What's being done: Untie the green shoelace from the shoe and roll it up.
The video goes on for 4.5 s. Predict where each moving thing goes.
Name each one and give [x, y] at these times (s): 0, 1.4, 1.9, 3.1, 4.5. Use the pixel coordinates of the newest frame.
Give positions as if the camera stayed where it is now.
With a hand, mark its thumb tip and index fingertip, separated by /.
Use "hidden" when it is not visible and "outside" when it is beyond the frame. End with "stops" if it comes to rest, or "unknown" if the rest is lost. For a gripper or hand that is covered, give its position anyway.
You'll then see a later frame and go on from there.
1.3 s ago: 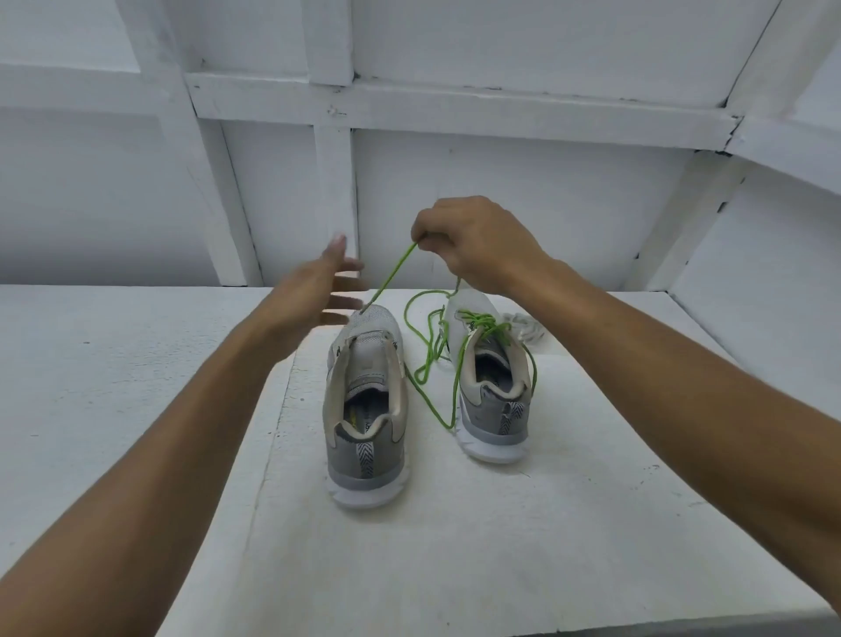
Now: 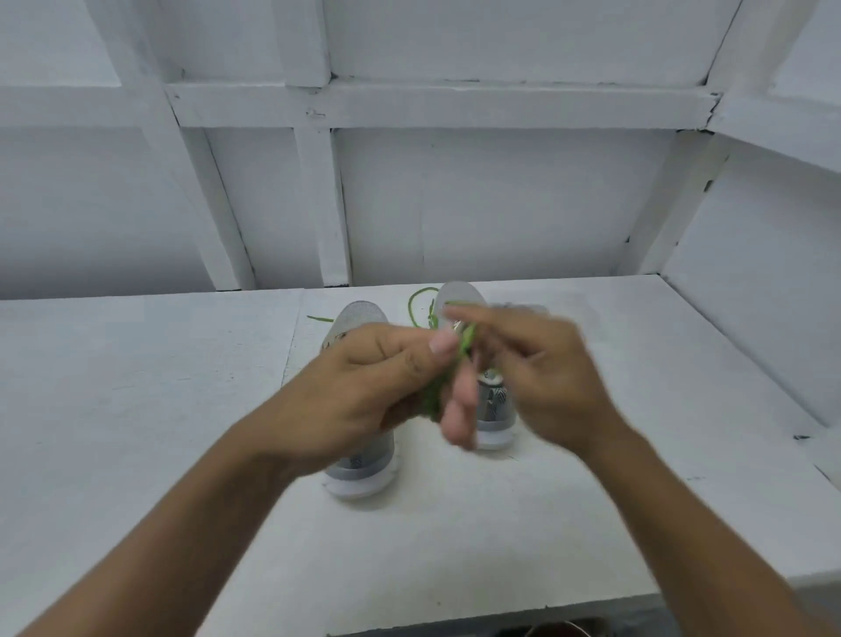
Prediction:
green shoelace: [447, 368] [436, 357] [417, 310] [450, 378] [567, 402]
left hand: [455, 329]/[480, 399] [450, 300]/[485, 375] [425, 243]/[479, 315] [473, 348]/[444, 411] [464, 360]/[435, 349]
right hand: [461, 326]/[436, 332] [452, 349]/[433, 370] [433, 396]/[399, 398] [475, 392]/[454, 354] [580, 386]/[573, 390]

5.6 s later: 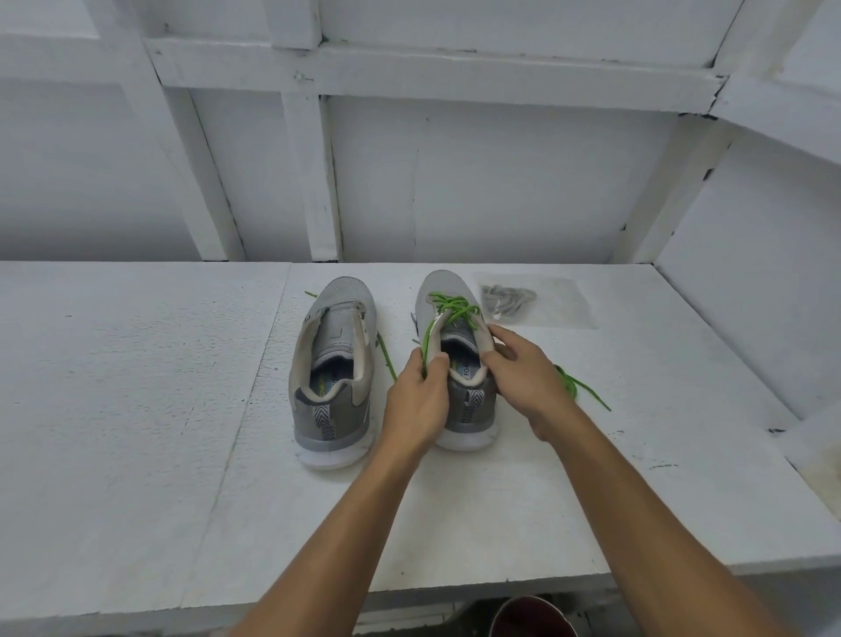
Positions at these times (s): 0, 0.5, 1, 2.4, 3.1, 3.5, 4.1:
green shoelace: [453, 307] [453, 307] [448, 310] [417, 313] [454, 308] [452, 304] [438, 299]
left hand: [440, 352]/[451, 364] [328, 273]/[336, 261] [319, 312]/[312, 318] [305, 317]/[311, 340] [442, 314]/[448, 315] [439, 317]/[430, 318] [423, 321]/[439, 317]
right hand: [478, 342]/[471, 321] [422, 302]/[410, 300] [381, 351]/[382, 342] [417, 366]/[423, 368] [495, 286]/[494, 291] [463, 315]/[458, 306] [436, 319]/[439, 314]

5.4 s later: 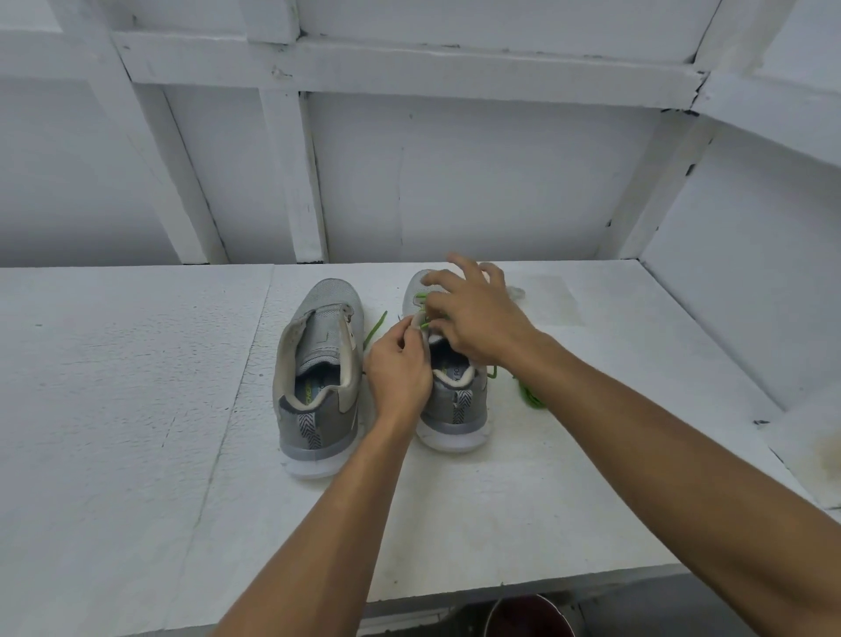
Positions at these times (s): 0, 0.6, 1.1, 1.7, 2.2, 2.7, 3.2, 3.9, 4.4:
green shoelace: [424, 310] [422, 311] [444, 307] [445, 312] [465, 318] [453, 312] [470, 325] [438, 307] [496, 302]
left hand: [408, 328]/[427, 320] [408, 327]/[423, 322] [410, 321]/[415, 309] [418, 314]/[417, 306] [453, 316]/[455, 304] [423, 280]/[414, 280] [467, 318]/[463, 309] [392, 268]/[400, 273] [462, 302]/[462, 298]
right hand: [431, 315]/[429, 312] [427, 316]/[424, 310] [504, 243]/[502, 249] [498, 314]/[504, 317] [477, 322]/[483, 341] [485, 324]/[487, 358] [485, 320]/[488, 355] stops

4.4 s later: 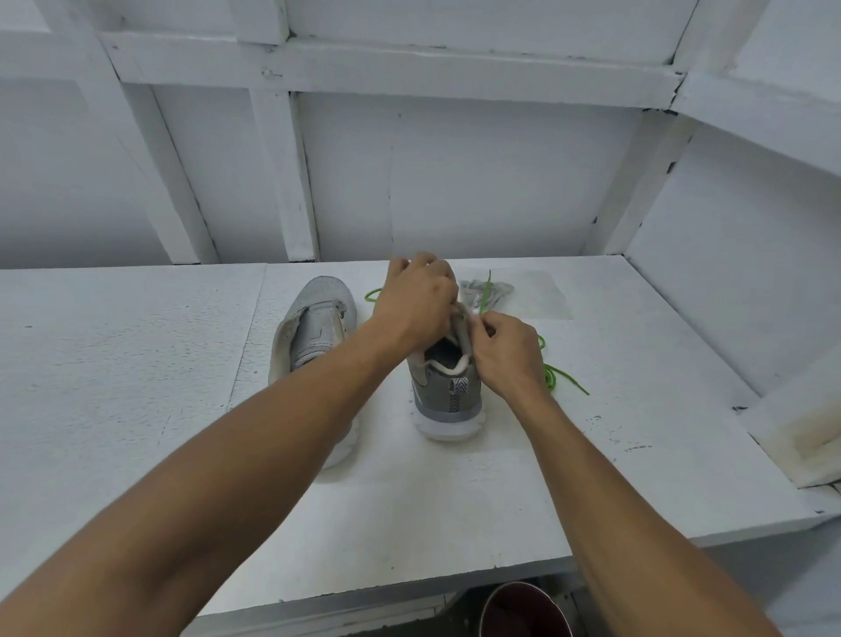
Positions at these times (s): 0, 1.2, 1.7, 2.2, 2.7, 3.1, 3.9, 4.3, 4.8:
green shoelace: [485, 296] [435, 302] [423, 300] [422, 299] [422, 301] [432, 302] [417, 297] [431, 301] [442, 305]
left hand: [452, 297]/[452, 293] [430, 298]/[416, 300] [407, 308]/[414, 313] [404, 309]/[411, 314] [405, 309]/[413, 315] [404, 309]/[413, 312] [405, 309]/[412, 317] [401, 310]/[409, 311] [414, 311]/[426, 287]
right hand: [472, 312]/[478, 345] [454, 299]/[453, 291] [434, 294]/[440, 296] [430, 297]/[434, 297] [434, 303]/[434, 304] [450, 279]/[439, 248] [441, 301]/[434, 306] [483, 263]/[477, 266] [468, 286]/[473, 290]

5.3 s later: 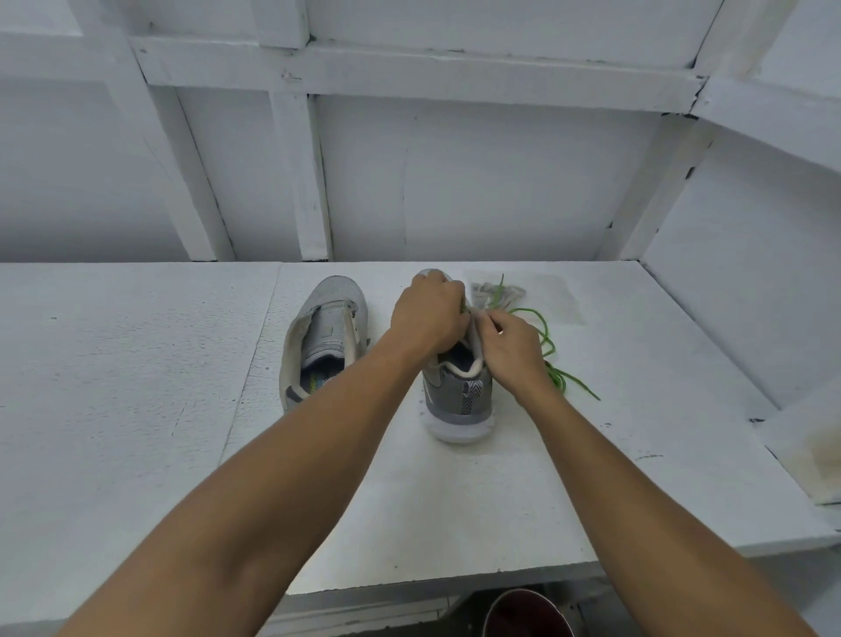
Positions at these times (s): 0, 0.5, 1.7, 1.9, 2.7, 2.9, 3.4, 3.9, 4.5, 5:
green shoelace: [536, 323] [458, 307] [449, 304] [380, 298] [440, 302] [439, 303] [452, 305] [437, 301] stops
left hand: [461, 306]/[453, 300] [448, 271]/[449, 262] [434, 261]/[440, 231] [463, 303]/[466, 300] [377, 191]/[387, 190] [387, 313]/[382, 311] [441, 294]/[430, 294] [425, 304]/[429, 313] [412, 310]/[420, 307] [411, 310]/[420, 312]
right hand: [482, 310]/[483, 342] [485, 310]/[487, 343] [485, 310]/[487, 343] [484, 309]/[484, 342] [487, 311]/[485, 344] [485, 311]/[485, 345] [483, 310]/[484, 343] [447, 300]/[441, 292] [473, 285]/[476, 270] [497, 256]/[493, 254]

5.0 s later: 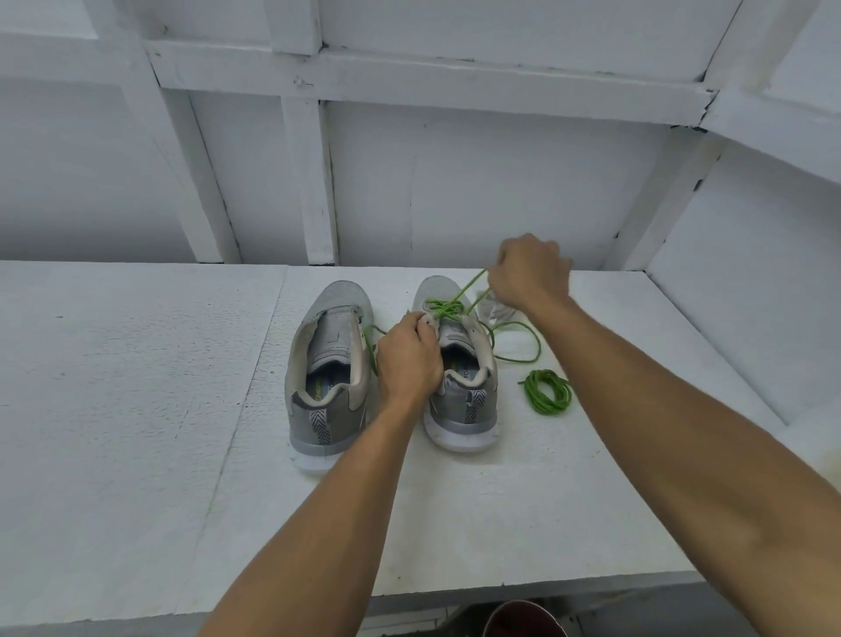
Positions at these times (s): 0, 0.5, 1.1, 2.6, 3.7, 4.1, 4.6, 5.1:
green shoelace: [447, 309] [447, 308] [446, 309] [448, 308] [455, 309] [499, 301] [502, 302] [446, 308]
left hand: [419, 317]/[426, 319] [418, 318]/[428, 327] [416, 318]/[425, 329] [417, 318]/[426, 326] [436, 306]/[442, 291] [463, 311]/[456, 313] [473, 307]/[469, 307] [418, 255]/[418, 245]
right hand: [506, 265]/[502, 262] [492, 266]/[487, 265] [502, 263]/[491, 257] [502, 277]/[476, 272] [469, 314]/[484, 342] [494, 319]/[493, 351] stops

